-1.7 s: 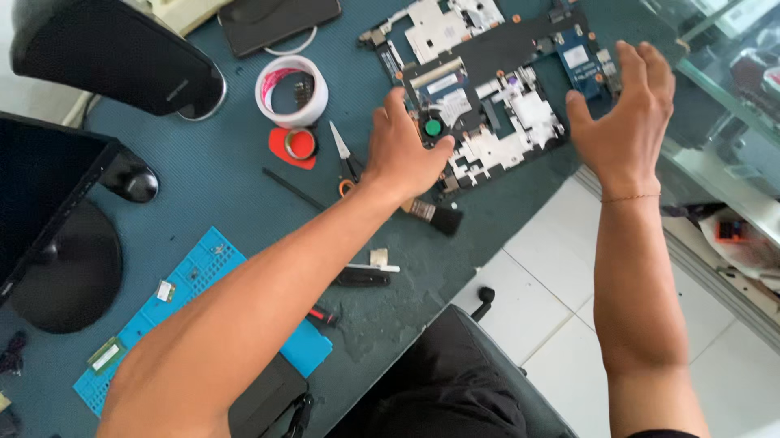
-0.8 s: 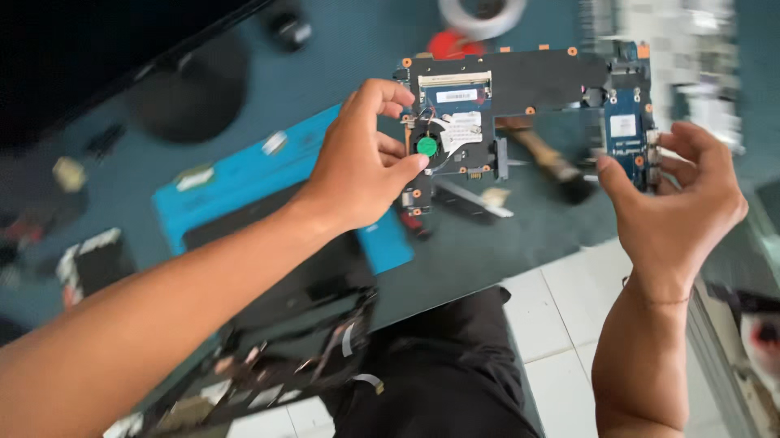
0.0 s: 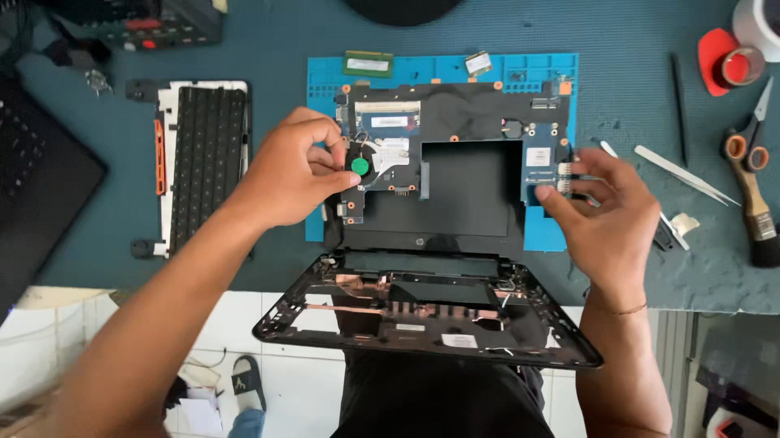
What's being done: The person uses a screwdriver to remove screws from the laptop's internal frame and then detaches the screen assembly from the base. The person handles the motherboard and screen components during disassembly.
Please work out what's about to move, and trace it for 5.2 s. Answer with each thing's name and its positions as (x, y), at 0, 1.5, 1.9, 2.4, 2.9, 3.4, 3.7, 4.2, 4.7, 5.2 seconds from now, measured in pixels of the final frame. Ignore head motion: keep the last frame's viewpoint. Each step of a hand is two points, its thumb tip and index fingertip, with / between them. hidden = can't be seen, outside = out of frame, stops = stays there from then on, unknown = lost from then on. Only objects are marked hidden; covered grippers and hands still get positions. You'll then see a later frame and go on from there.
laptop motherboard with cooling fan: (457, 127) (453, 148) (455, 148) (449, 146) (426, 142) stops
red and black screwdriver: (295, 310) (295, 310) (295, 310) (597, 158) (473, 145) (458, 180) (456, 176) stops
left hand: (354, 176)/(337, 167) (370, 176)/(360, 147) (371, 173)/(360, 149) (375, 177)/(370, 160) (387, 220)/(393, 162) (383, 225)/(394, 170) (374, 230)/(383, 167) (367, 220)/(376, 173) (368, 210)/(375, 174) (360, 227)/(375, 167)
right hand: (543, 187)/(577, 156) (543, 206)/(565, 180) (563, 194)/(587, 176) (607, 167)/(614, 161) (458, 154)/(493, 93) (430, 186)/(443, 155) (433, 183)/(448, 158) (430, 181)/(443, 156) (431, 176)/(444, 152) (430, 185)/(436, 156)

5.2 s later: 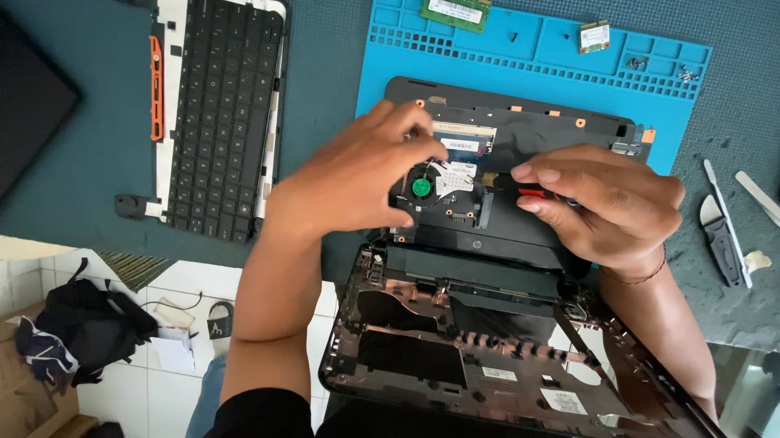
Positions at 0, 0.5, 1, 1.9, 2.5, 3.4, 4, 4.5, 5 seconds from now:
red and black screwdriver: (522, 186) (513, 187) (521, 183) (534, 176) (528, 181) (513, 186) (488, 189) stops
left hand: (407, 225)/(438, 161) (401, 199)/(424, 165) (404, 200)/(428, 167) (413, 213)/(422, 171) (461, 197)/(456, 167) (466, 190)/(464, 164) (465, 187)/(460, 166) (463, 186)/(456, 169) (466, 191)/(472, 157)
right hand: (517, 205)/(540, 176) (518, 203)/(532, 176) (523, 190)/(542, 164) (532, 178)/(557, 145) (525, 185)/(545, 159) (507, 195)/(521, 163) (483, 203)/(497, 174) (481, 211)/(486, 171) (506, 200)/(481, 168)

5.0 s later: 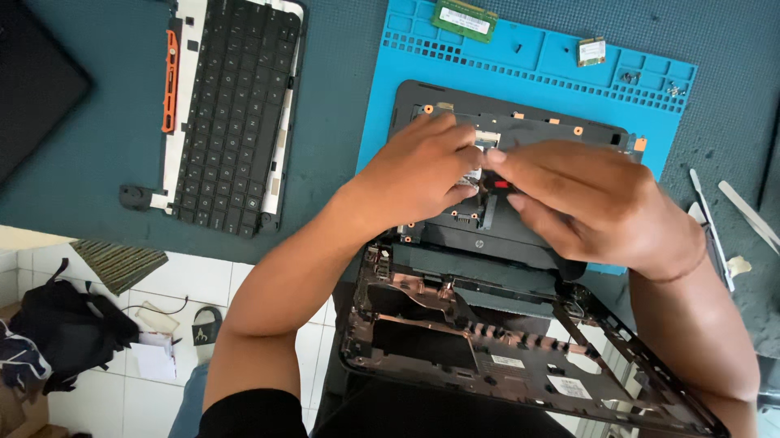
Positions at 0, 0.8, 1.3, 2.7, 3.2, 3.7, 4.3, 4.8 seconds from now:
red and black screwdriver: (498, 183) (503, 184) (495, 180) (510, 164) (483, 151) (471, 157) (461, 162) (454, 169)
left hand: (470, 191)/(478, 158) (443, 195)/(450, 163) (444, 197)/(449, 168) (444, 196)/(441, 170) (442, 197)/(434, 167) (442, 194)/(440, 166) stops
right hand: (517, 193)/(497, 160) (519, 192)/(502, 155) (514, 189)/(494, 159) (505, 172)/(520, 126) (482, 161)/(491, 118) (463, 171)/(465, 130) (467, 171)/(454, 135) (459, 174)/(445, 151)

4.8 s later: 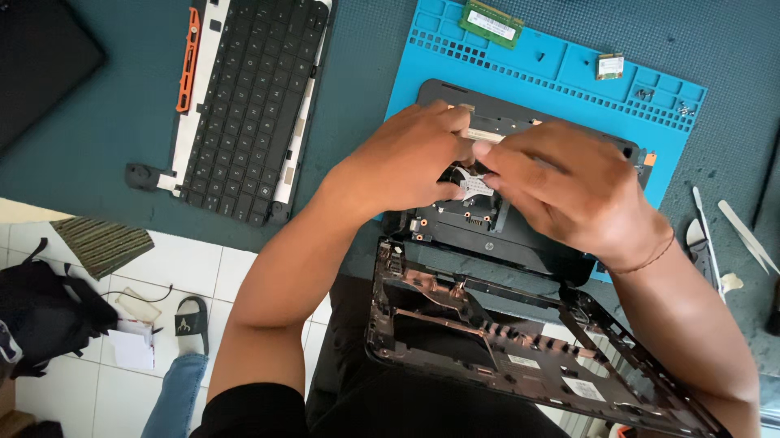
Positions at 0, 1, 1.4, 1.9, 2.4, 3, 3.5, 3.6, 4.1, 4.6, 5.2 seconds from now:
red and black screwdriver: (486, 168) (500, 161) (499, 159) (492, 164) (488, 166) (488, 163) (487, 165) (486, 166) (488, 164) (553, 163) (547, 174)
left hand: (460, 193)/(458, 167) (443, 189)/(445, 151) (437, 195)/(443, 155) (436, 195)/(443, 155) (436, 195)/(442, 155) (436, 193)/(442, 154) (435, 194)/(442, 154) (436, 195)/(443, 155) (435, 192)/(443, 153) (435, 193)/(451, 160) (449, 207)/(470, 166)
right hand: (489, 173)/(481, 150) (510, 164)/(507, 123) (516, 163)/(503, 120) (491, 175)/(490, 139) (485, 177)/(488, 146) (500, 169)/(491, 136) (483, 175)/(487, 145) (482, 177)/(485, 147) (498, 172)/(487, 139) (554, 162)/(575, 123) (542, 180)/(564, 141)

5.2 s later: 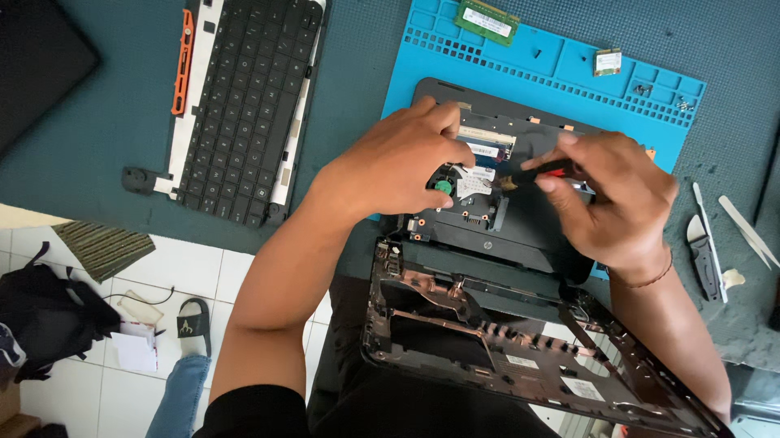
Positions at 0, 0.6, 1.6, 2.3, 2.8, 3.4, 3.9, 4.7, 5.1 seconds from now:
red and black screwdriver: (544, 173) (513, 178) (520, 180) (512, 181) (521, 182) (518, 188) (543, 162) (503, 155) (490, 158)
right hand: (539, 178)/(560, 139) (515, 188)/(518, 155) (522, 193)/(520, 147) (511, 194)/(514, 157) (531, 191)/(526, 149) (501, 196)/(519, 161) (544, 163)/(579, 110) (502, 162)/(515, 120) (504, 164)/(496, 124)

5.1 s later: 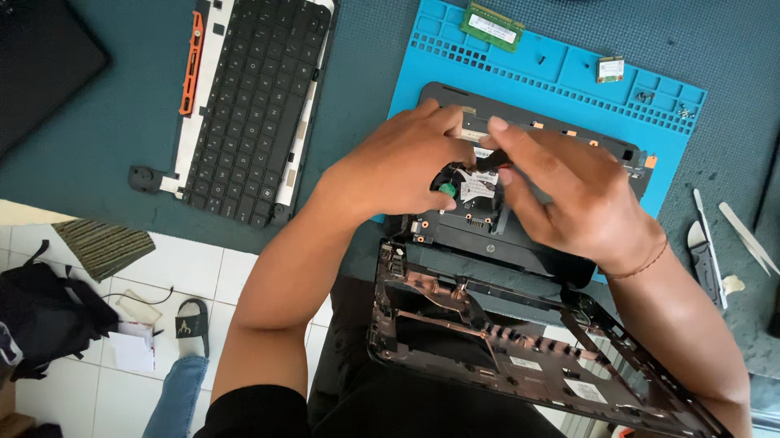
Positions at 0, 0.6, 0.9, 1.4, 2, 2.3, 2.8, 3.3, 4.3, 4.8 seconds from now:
red and black screwdriver: (495, 161) (495, 164) (493, 164) (492, 167) (493, 165) (492, 166) (489, 168) (506, 164) (549, 178) (515, 183)
right hand: (508, 168)/(502, 128) (490, 169)/(495, 130) (502, 172)/(498, 135) (491, 167)/(492, 139) (507, 171)/(497, 134) (489, 173)/(492, 140) (496, 172)/(491, 146) (517, 173)/(527, 136) (563, 178)/(580, 142) (517, 192)/(515, 159)

